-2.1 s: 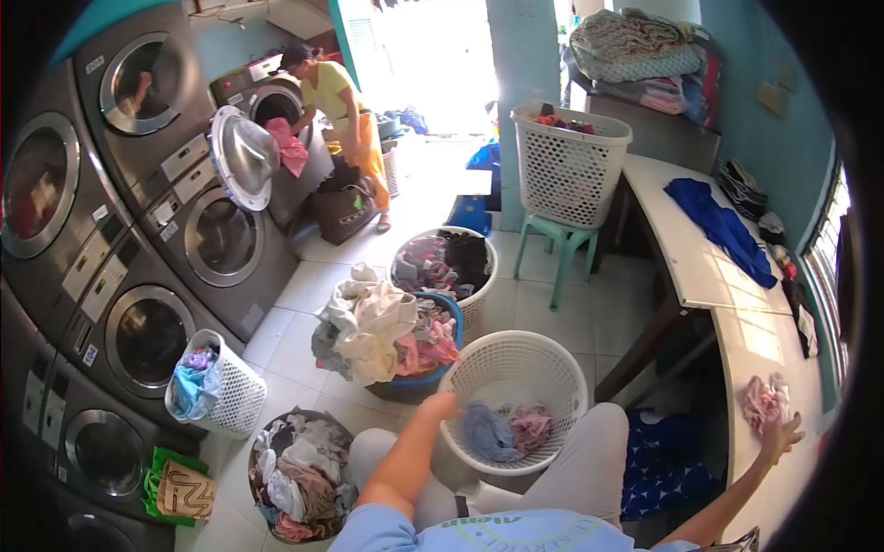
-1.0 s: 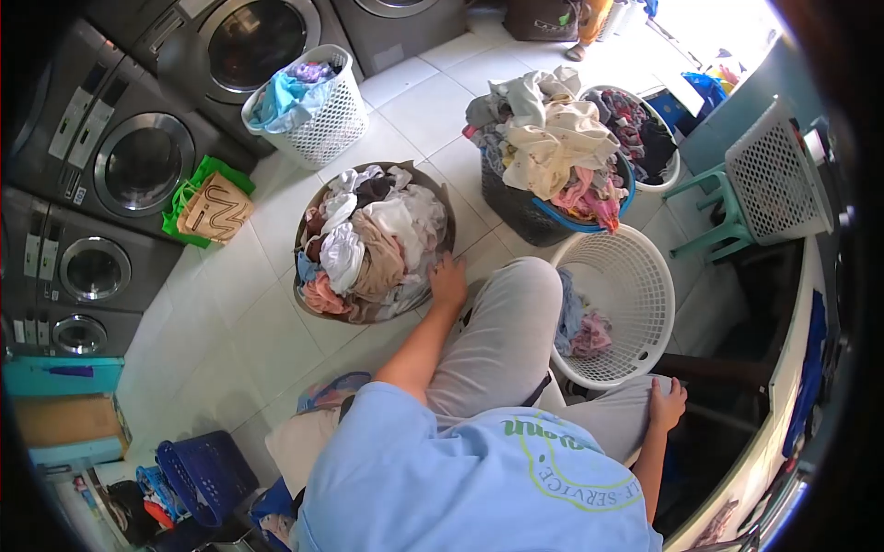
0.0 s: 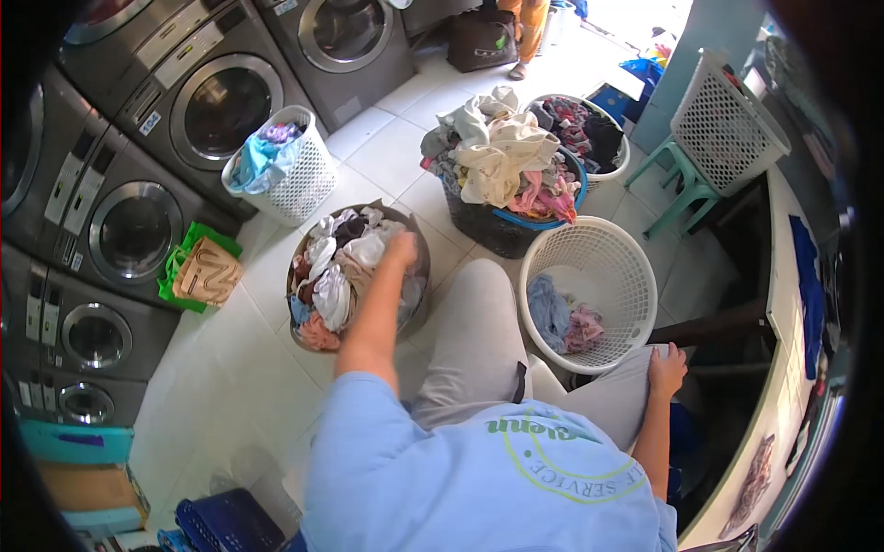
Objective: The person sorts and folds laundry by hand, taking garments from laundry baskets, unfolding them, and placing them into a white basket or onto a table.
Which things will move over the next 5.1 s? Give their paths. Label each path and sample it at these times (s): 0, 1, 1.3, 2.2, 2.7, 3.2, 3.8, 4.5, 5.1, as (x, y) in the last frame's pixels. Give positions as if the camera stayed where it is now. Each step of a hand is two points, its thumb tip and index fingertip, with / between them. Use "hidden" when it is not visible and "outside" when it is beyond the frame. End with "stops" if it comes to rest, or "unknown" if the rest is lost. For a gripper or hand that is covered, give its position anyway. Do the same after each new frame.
small white printed underwear: (388, 237) (417, 328) (479, 303) (536, 335) (583, 283) (577, 293) (587, 308) stops
white and dark brown shirt: hidden hidden hidden hidden hidden (387, 266) (387, 266) (395, 280) (430, 308)
left hand: (411, 244)/(407, 233) (409, 329)/(405, 325) (461, 295)/(472, 300) (536, 312)/(551, 298) (544, 300)/(568, 291) (563, 365)/(577, 335) (418, 290)/(406, 272) (423, 328)/(418, 325) (431, 281)/(447, 282)

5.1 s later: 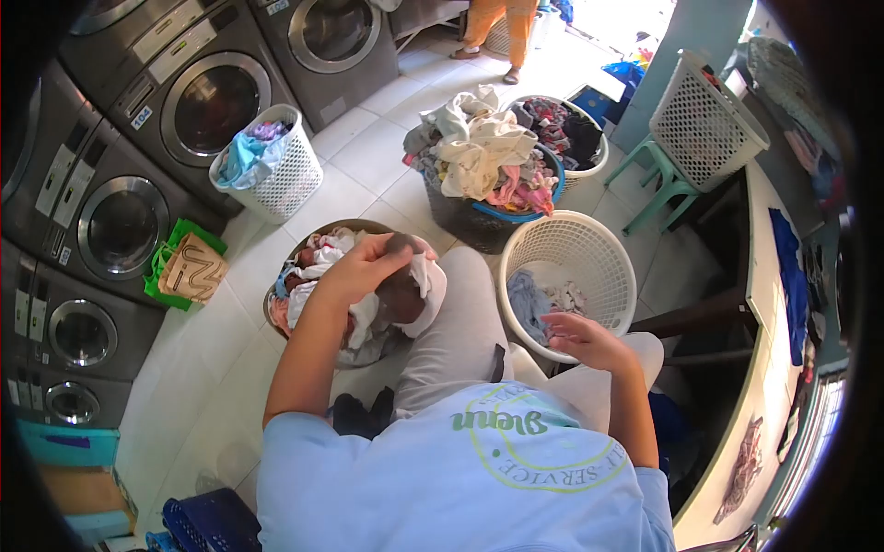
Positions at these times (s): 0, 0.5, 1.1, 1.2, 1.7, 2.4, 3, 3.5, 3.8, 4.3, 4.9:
white and dark brown shirt: (410, 287) (436, 286) (477, 242) (486, 239) (506, 200) (567, 197) (654, 279) (634, 337) (613, 375) stops
white garment with red stripes: (329, 251) (329, 251) (329, 251) (329, 251) (329, 251) (329, 251) (329, 251) (354, 290) (369, 264) (458, 303) (524, 293)
left hand: (411, 253)/(426, 256) (357, 264)/(413, 237) (346, 185)/(350, 149) (352, 186)/(353, 148) (266, 152)/(268, 134) (397, 130)/(396, 110) (345, 243)/(346, 241) (365, 285)/(361, 281) (370, 260)/(378, 257) (532, 330)/(556, 304) (490, 278)/(486, 265)
right hand: (553, 341)/(546, 319) (480, 329)/(471, 288) (638, 212)/(625, 197) (666, 199)/(647, 191) (696, 217)/(714, 195) (745, 208)/(735, 189) (708, 210)/(702, 199) (765, 329)/(756, 334) (719, 386)/(726, 384) (502, 326)/(496, 293) (571, 286)/(597, 263)

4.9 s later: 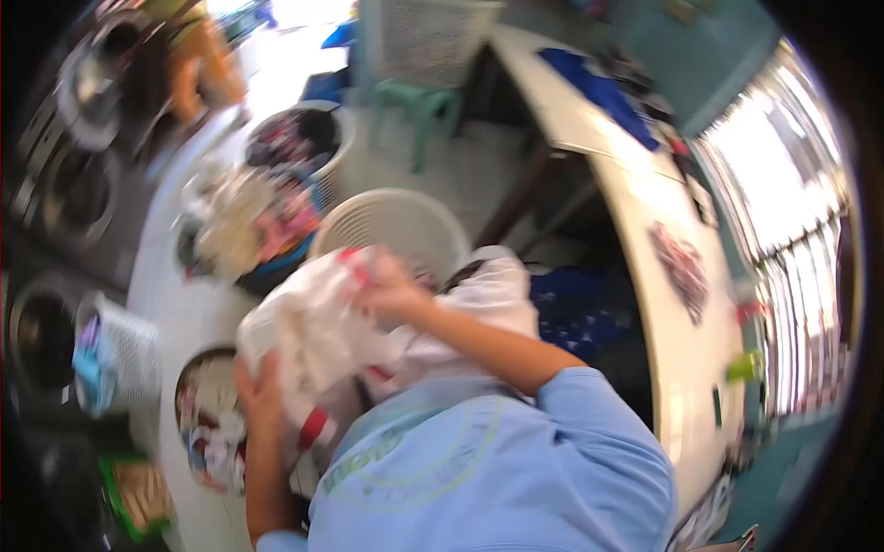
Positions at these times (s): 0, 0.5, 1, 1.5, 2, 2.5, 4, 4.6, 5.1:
pink patterned garment: (680, 269) (680, 269) (680, 269) (715, 349) (698, 373) stops
white garment with red stripes: (315, 338) (466, 323) (478, 310) (459, 252) (495, 279) (473, 290) (640, 279) stops
pale pinkish-white garment: hidden hidden hidden hidden hidden hidden (216, 405) (245, 348) (410, 246)
left hand: (275, 355)/(270, 342) (356, 314)/(325, 280) (423, 302)/(420, 290) (356, 197)/(343, 189) (460, 274)/(453, 252) (554, 333)/(547, 319) (170, 420)/(181, 412) (145, 368)/(133, 343) (163, 357)/(170, 362)
right hand: (345, 301)/(357, 257) (450, 303)/(438, 282) (670, 240)/(684, 232) (729, 342)/(737, 339) (541, 309)/(533, 327) (480, 306)/(482, 274) (571, 132)/(560, 110) (306, 318)/(293, 301) (421, 227)/(415, 198)

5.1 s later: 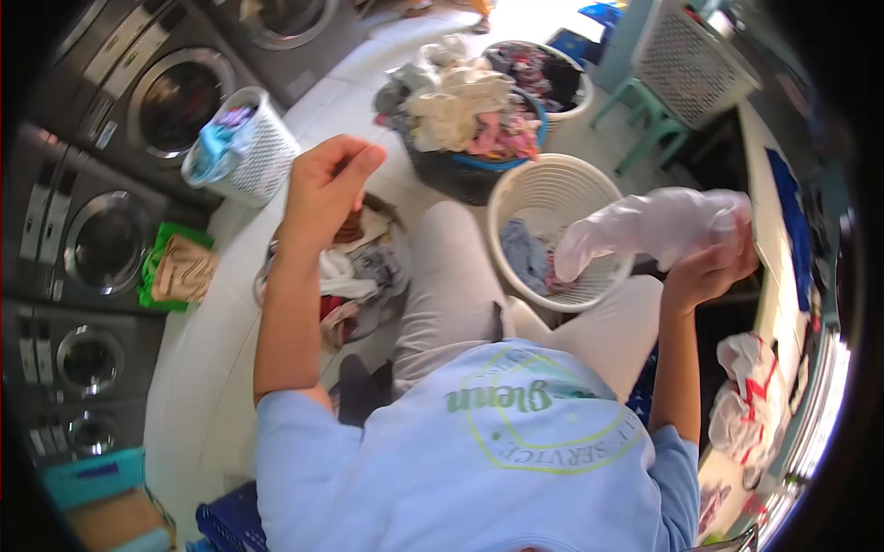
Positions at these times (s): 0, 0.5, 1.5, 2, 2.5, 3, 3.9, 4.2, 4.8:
pale pinkish-white garment: (656, 230) (619, 250) (701, 292) (658, 287) (652, 232) (558, 250) stops
small rust-brown garment: (349, 228) (349, 228) (356, 208) (447, 212) (527, 253) stops
cream patterned garment: (351, 231) (351, 231) (351, 231) (351, 231) (351, 231) (351, 231) (448, 241) (540, 214) (647, 275)
left hand: (375, 154)/(375, 165) (343, 275)/(341, 267) (347, 193)/(353, 195) (504, 169)/(510, 167) (469, 190)/(470, 171) (327, 233)/(325, 231) (486, 279)/(495, 243) (391, 224)/(385, 197) (531, 215)/(523, 190)
right hand: (673, 224)/(677, 198) (663, 233)/(646, 238) (748, 289)/(762, 275) (730, 274)/(731, 256) (698, 217)/(703, 197) (619, 210)/(619, 201) (527, 251)/(546, 209) (668, 210)/(654, 202) (677, 311)/(705, 285)

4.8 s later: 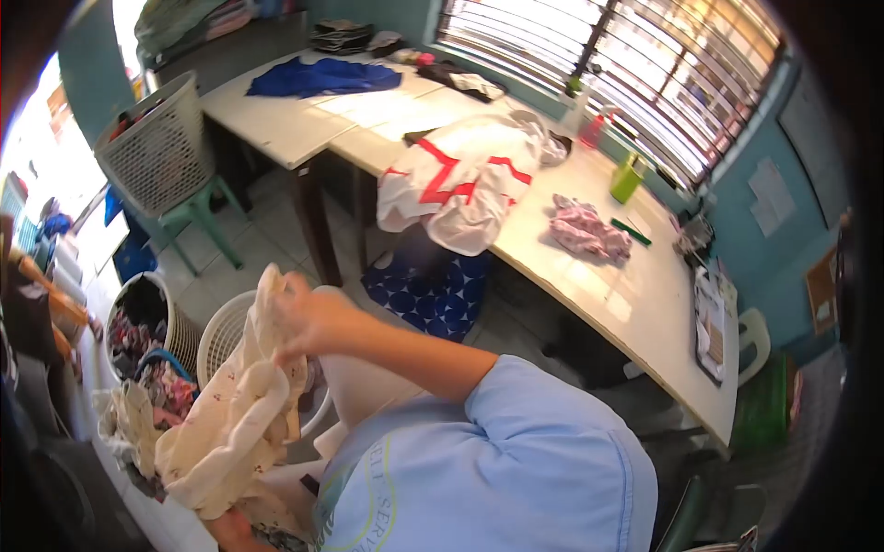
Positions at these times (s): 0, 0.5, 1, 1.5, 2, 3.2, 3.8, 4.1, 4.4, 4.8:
cream patterned garment: (242, 407) (296, 373) (602, 227) (588, 241) hidden (589, 292) stops
long white garment: outside outside outside outside outside (234, 444) (224, 466) (207, 453) (219, 487) (224, 468)
left hand: (203, 488)/(190, 476) (262, 426)/(244, 406) (358, 430)/(334, 383) (268, 467)/(252, 443) outside (266, 539)/(242, 509) outside outside (148, 506)/(128, 478) (163, 514)/(154, 506)
right hand: (282, 367)/(275, 303) (356, 352)/(319, 304) (615, 210)/(612, 192) (554, 216)/(560, 199) (340, 193)/(331, 156) (164, 438)/(163, 486) (154, 361)/(155, 357) (168, 350)/(177, 336) (167, 455)/(147, 413) (173, 460)/(169, 451)

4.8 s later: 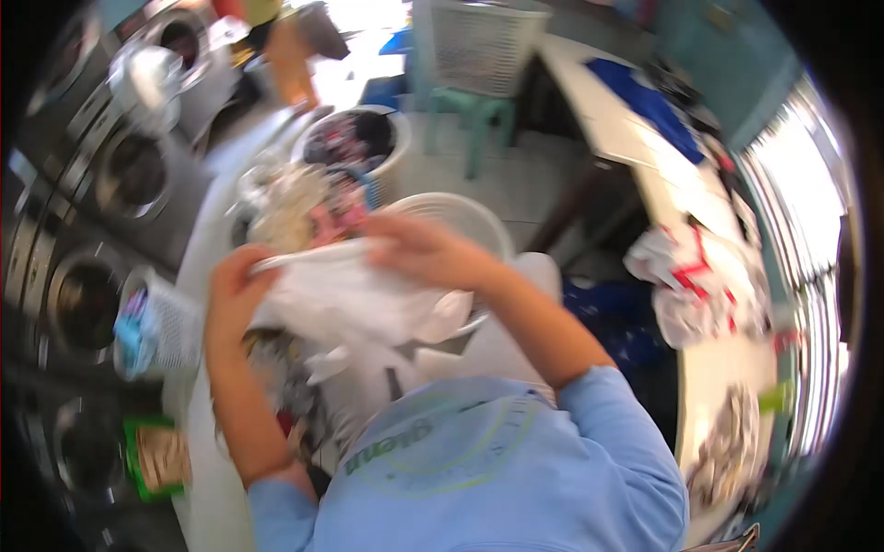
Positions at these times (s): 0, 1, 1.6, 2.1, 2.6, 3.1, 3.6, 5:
long white garment: (356, 297) (528, 178) (463, 250) (447, 282) stops
gray garment: (250, 378) (250, 378) (250, 378) (274, 371) (219, 369) (151, 361) (221, 312) (392, 256)
left hand: (274, 274)/(274, 262) (366, 339)/(355, 309) (336, 384)/(331, 364) (273, 377)/(267, 378) (195, 363)/(189, 353) (173, 386)/(157, 356) (183, 349)/(182, 323) (362, 274)/(368, 245)
right hand: (371, 253)/(370, 245) (626, 147)/(637, 104) (460, 201)/(470, 177) (374, 267)/(379, 253) (330, 336)/(327, 332) (320, 335)/(317, 319) (343, 216)/(326, 210) (401, 314)/(401, 224)

